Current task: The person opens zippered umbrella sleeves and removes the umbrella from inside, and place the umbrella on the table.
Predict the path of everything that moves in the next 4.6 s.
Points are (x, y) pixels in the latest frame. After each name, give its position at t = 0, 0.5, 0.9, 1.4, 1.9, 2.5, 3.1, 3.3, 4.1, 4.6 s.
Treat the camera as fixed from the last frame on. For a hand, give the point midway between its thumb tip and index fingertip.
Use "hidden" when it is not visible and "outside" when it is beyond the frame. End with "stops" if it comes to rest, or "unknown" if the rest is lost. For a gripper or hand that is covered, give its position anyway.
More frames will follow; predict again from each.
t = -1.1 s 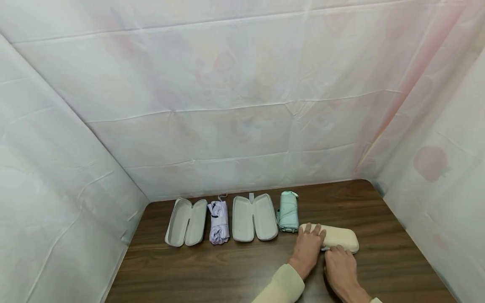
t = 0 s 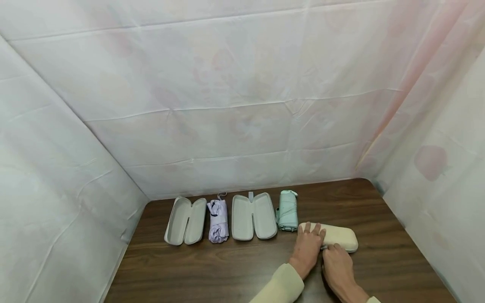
right hand: (328, 262) (329, 262) (337, 241) (336, 240) (337, 242) (338, 247) (337, 252) (337, 253) (338, 259) (335, 260)

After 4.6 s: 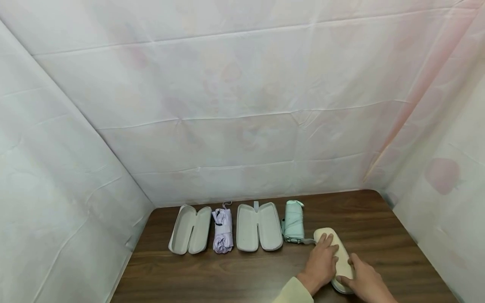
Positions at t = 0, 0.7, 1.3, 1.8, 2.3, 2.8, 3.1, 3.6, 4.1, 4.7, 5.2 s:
cream zippered umbrella case: (335, 258) (336, 259) (336, 259) (335, 257) (333, 257) (330, 258) (327, 258) stops
cream folded umbrella: hidden hidden hidden hidden (339, 257) (339, 257) (339, 257) (336, 256) (336, 256) (335, 254) (337, 246)
left hand: (339, 255) (341, 260) (355, 277) (353, 271) (343, 268) (324, 267) (317, 268) (314, 273) stops
right hand: (343, 274) (351, 276) (356, 274) (355, 273) (352, 273) (356, 269) (357, 268) (339, 261) (336, 262) (336, 261) (341, 251)

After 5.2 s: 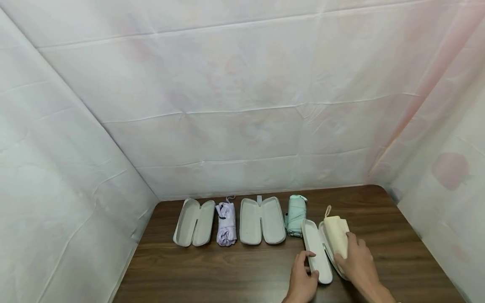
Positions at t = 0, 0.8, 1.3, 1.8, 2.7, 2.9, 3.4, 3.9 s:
cream zippered umbrella case: (327, 251) (332, 241) (333, 236) (332, 230) (333, 222) stops
cream folded umbrella: (340, 241) (356, 220) (364, 217) (365, 218) (363, 215) stops
left hand: (318, 267) (324, 258) (323, 251) (323, 244) (323, 234) (323, 231) (324, 229) (301, 229)
right hand: (344, 246) (359, 227) (368, 224) (370, 224) (368, 220) stops

